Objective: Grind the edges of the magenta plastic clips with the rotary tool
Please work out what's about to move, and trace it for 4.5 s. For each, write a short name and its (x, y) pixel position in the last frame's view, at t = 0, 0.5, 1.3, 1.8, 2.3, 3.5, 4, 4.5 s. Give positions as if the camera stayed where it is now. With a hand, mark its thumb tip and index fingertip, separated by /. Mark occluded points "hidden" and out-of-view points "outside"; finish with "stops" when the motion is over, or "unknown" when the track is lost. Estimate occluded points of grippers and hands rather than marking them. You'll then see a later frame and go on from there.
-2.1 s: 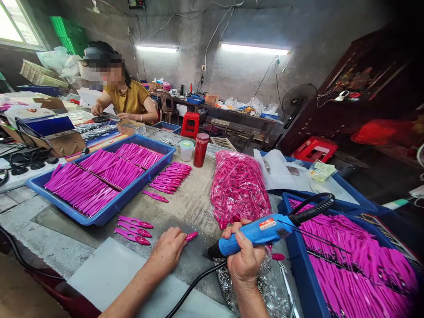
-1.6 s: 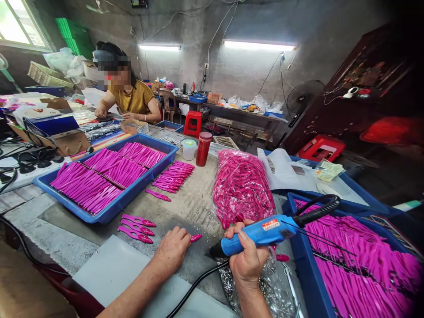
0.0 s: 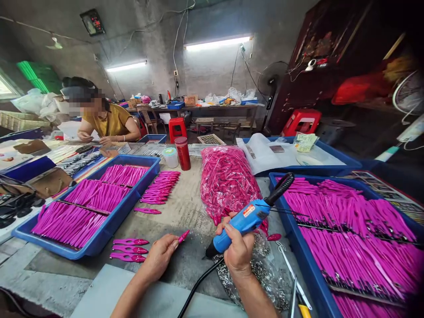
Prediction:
blue electric rotary tool: (243, 222) (244, 222) (214, 210) (207, 209) (200, 207) hidden hidden hidden
magenta plastic clip: (179, 241) (182, 243) (179, 252) (178, 251) (179, 252) (115, 275) (119, 267) (119, 267)
left hand: (179, 240)/(181, 249) (181, 242)/(183, 250) (185, 252)/(186, 256) (185, 253)/(187, 258) (184, 254)/(188, 258) (132, 264)/(138, 267) (131, 248)/(140, 245) (152, 215)/(154, 219)
right hand: (228, 224)/(233, 217) (228, 222)/(233, 216) (196, 217)/(204, 208) (191, 216)/(198, 208) (181, 218)/(191, 209) unknown

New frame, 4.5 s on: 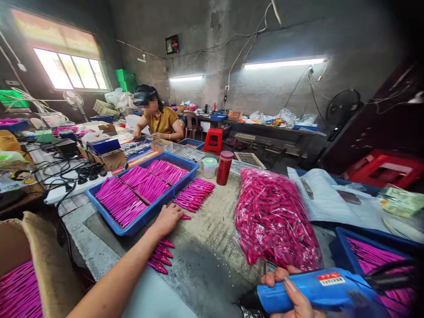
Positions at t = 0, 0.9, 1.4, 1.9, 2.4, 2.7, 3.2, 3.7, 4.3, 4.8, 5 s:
magenta plastic clip: (182, 216) (207, 265) (204, 272) (204, 273) (202, 263) (202, 263) (208, 265) stops
left hand: (182, 217)/(183, 221) (208, 262)/(205, 267) (203, 268)/(201, 277) (199, 272)/(199, 279) (202, 265)/(200, 269) (201, 264)/(201, 268) (206, 266)/(205, 272) (208, 268)/(207, 275) stops

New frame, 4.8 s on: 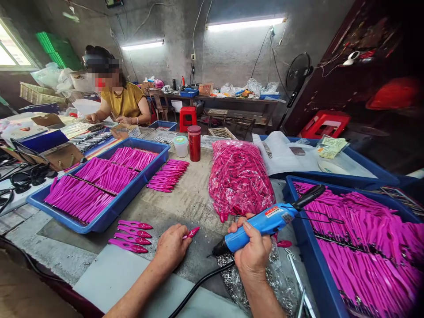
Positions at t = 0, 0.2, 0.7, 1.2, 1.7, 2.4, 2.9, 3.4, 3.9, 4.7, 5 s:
blue electric rotary tool: (263, 223) (263, 223) (245, 216) (223, 205) (220, 204) (207, 201) (241, 219) (256, 227) (258, 228) (263, 226) (263, 226)
magenta plastic clip: (187, 237) (188, 236) (190, 237) (191, 237) (191, 237) (192, 238) (191, 241) (194, 247) (194, 245) stops
left hand: (186, 238)/(186, 243) (187, 238)/(187, 244) (188, 239)/(189, 245) (190, 238)/(191, 244) (189, 238)/(190, 244) (189, 237)/(192, 244) (189, 241)/(190, 247) stops
right hand: (246, 221)/(250, 217) (246, 222)/(250, 217) (225, 216)/(233, 209) (204, 209)/(212, 200) (202, 207)/(210, 199) (185, 209)/(196, 201) (217, 219)/(227, 209) (232, 226)/(240, 216) (235, 225)/(242, 218) (242, 225)/(249, 218) (242, 225)/(247, 218)

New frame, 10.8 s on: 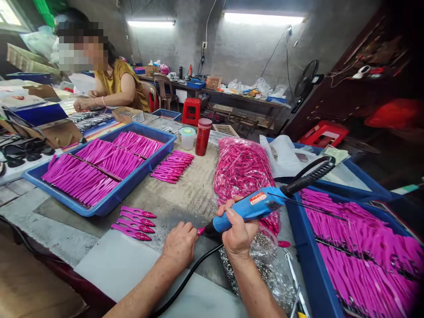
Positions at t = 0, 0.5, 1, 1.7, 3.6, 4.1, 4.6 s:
blue electric rotary tool: (250, 207) (241, 203) (237, 200) (219, 193) hidden hidden (269, 221)
magenta plastic clip: (195, 234) (194, 234) (194, 234) (191, 234) (133, 233) stops
magenta plastic clip: (163, 178) (163, 178) (163, 178) (163, 178) (163, 178) (164, 182) (179, 195)
left hand: (194, 234)/(194, 240) (195, 234)/(194, 241) (195, 234)/(194, 241) (194, 235)/(195, 239) (162, 177)/(166, 176) (163, 177)/(167, 177) (175, 197)/(177, 197)
right hand: (230, 208)/(237, 201) (221, 204)/(228, 196) (216, 203)/(224, 196) (199, 199)/(209, 193) unknown

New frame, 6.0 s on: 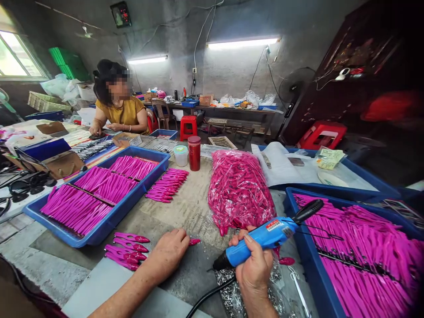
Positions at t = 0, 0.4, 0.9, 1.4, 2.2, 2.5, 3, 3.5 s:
magenta plastic clip: (188, 243) (185, 249) (187, 249) (191, 255) (193, 257) (194, 257) (191, 253) (189, 250)
left hand: (184, 243)/(185, 250) (183, 249)/(181, 256) (186, 249)/(184, 255) (189, 256)/(190, 262) (190, 259)/(190, 265) (191, 260)/(191, 265) (189, 255)/(190, 263) (190, 250)/(190, 259)

